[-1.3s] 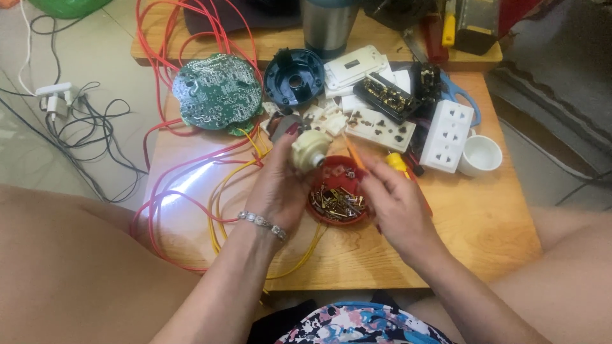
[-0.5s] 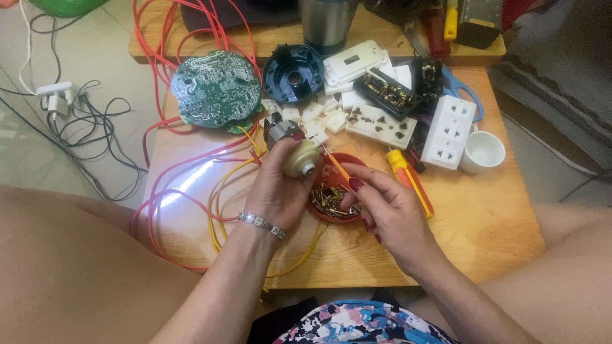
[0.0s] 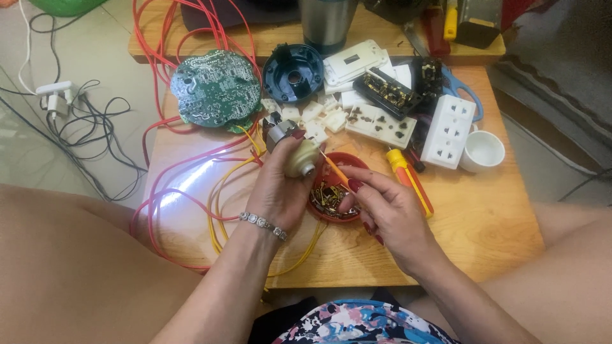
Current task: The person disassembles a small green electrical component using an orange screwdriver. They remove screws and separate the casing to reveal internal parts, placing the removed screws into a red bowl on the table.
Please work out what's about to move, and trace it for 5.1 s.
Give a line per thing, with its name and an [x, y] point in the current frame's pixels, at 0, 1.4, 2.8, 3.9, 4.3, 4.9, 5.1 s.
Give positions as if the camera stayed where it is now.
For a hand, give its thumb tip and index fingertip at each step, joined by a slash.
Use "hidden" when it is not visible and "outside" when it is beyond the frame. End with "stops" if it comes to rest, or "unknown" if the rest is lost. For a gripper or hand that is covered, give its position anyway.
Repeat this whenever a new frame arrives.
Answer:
thin orange screwdriver: [339, 174] [341, 169] [338, 176] [347, 191] [342, 181] [349, 197] [342, 185]
left hand: [300, 133]/[295, 139] [307, 133]/[304, 135] [304, 133]/[295, 132] [303, 138]/[290, 130] stops
right hand: [358, 187]/[343, 166] [354, 186]/[343, 164] [342, 196]/[341, 174] [345, 178]/[332, 183] [340, 190]/[335, 176] [347, 188]/[332, 183] [341, 198]/[338, 178]

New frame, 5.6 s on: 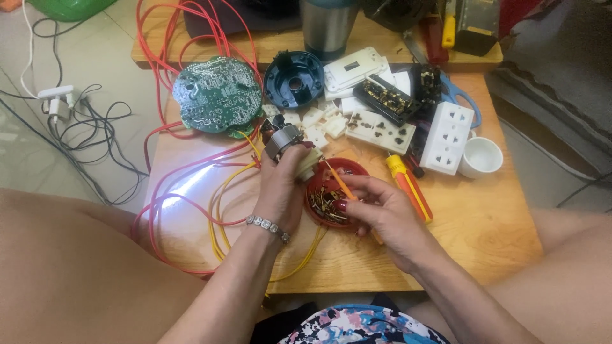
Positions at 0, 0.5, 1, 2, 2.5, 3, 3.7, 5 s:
small electric motor with cream housing: [290, 146] [290, 145] [297, 141] [301, 139] [294, 136] [292, 144] stops
round cream plastic cap: [308, 165] [310, 166] [319, 162] [327, 161] [329, 175] [361, 167] [390, 158] [376, 169]
thin orange screwdriver: [347, 190] [351, 186] [354, 176] [370, 158] [360, 177] [391, 166] [422, 158] [403, 158]
black socket module with brass contacts: [385, 98] [385, 98] [385, 98] [385, 98] [385, 98] [385, 98] [385, 98] [372, 104]
left hand: [312, 144]/[293, 135] [316, 142]/[293, 132] [328, 146]/[300, 137] [332, 135]/[291, 133] [306, 132]/[295, 130] [275, 128]/[297, 137] [289, 132]/[290, 145] [290, 128]/[288, 134]
right hand: [341, 205]/[340, 177] [340, 206]/[334, 197] [360, 192]/[353, 177] [346, 162]/[346, 161] [325, 180]/[335, 171] [358, 177]/[364, 167] [388, 167]/[395, 155] [382, 178]/[391, 159]

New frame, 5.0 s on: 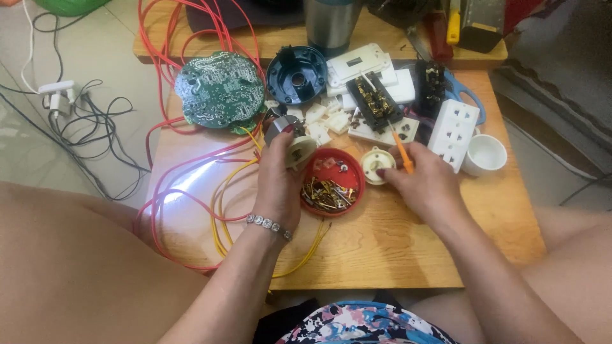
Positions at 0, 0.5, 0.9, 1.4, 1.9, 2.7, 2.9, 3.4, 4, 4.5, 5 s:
small electric motor with cream housing: [292, 141] [295, 141] [297, 139] [299, 135] [301, 140] [302, 151] [301, 152] [299, 151] [297, 145] [296, 142] [295, 137]
thin orange screwdriver: [404, 156] [403, 150] [382, 153] [347, 159] [342, 178] [349, 180] [351, 187] [340, 176] [341, 173] [344, 182] [350, 179]
black socket module with brass contacts: [374, 100] [366, 105] [347, 114] stops
left hand: [291, 125]/[288, 130] [290, 125]/[294, 133] [281, 129]/[306, 134] [270, 120]/[306, 131] [292, 127]/[308, 136] [297, 136]/[304, 138] [294, 135]/[297, 140] [311, 133]/[285, 129] [312, 128]/[279, 126] [313, 131]/[277, 125] [315, 134]/[272, 123]
right hand: [383, 176]/[392, 157] [392, 162]/[393, 150] [367, 160]/[364, 151] [352, 182]/[343, 155] [355, 198]/[345, 178] [355, 183]/[343, 175] [356, 184]/[348, 183] [347, 184]/[335, 176] [351, 189]/[336, 200] [354, 186]/[338, 181] [352, 193]/[346, 171]

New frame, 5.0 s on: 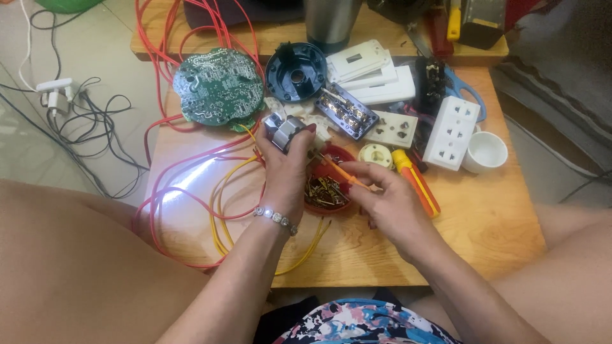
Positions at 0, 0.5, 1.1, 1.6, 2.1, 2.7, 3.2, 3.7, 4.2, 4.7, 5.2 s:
thin orange screwdriver: [348, 177] [352, 176] [344, 170] [342, 166] [355, 172] [346, 165] [343, 163] [343, 165] [343, 164] [348, 170] [342, 162]
right hand: [349, 190]/[344, 169] [351, 192]/[346, 167] [360, 185]/[346, 186] [358, 183]/[346, 168] [352, 186]/[347, 161] [359, 175]/[348, 161] [359, 176]/[348, 162] [355, 182]/[346, 163] [358, 172]/[347, 164] [354, 166]/[341, 178] [359, 178]/[347, 163]

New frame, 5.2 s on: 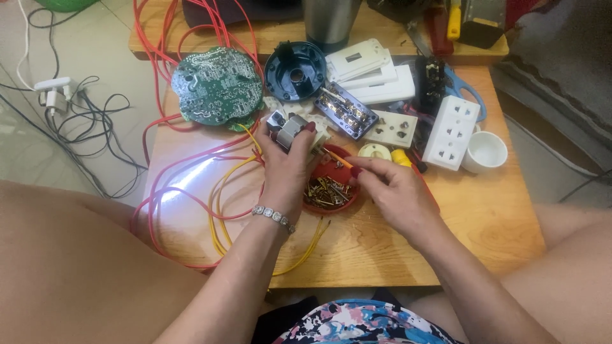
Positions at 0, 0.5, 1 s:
small electric motor with cream housing: [294, 132] [299, 133] [276, 128]
thin orange screwdriver: [343, 161] [344, 163] [383, 131]
left hand: [315, 128]/[270, 116] [317, 137]/[275, 104] [298, 129]/[251, 106]
right hand: [360, 178]/[348, 162] [360, 179]/[349, 164] [375, 143]/[383, 131]

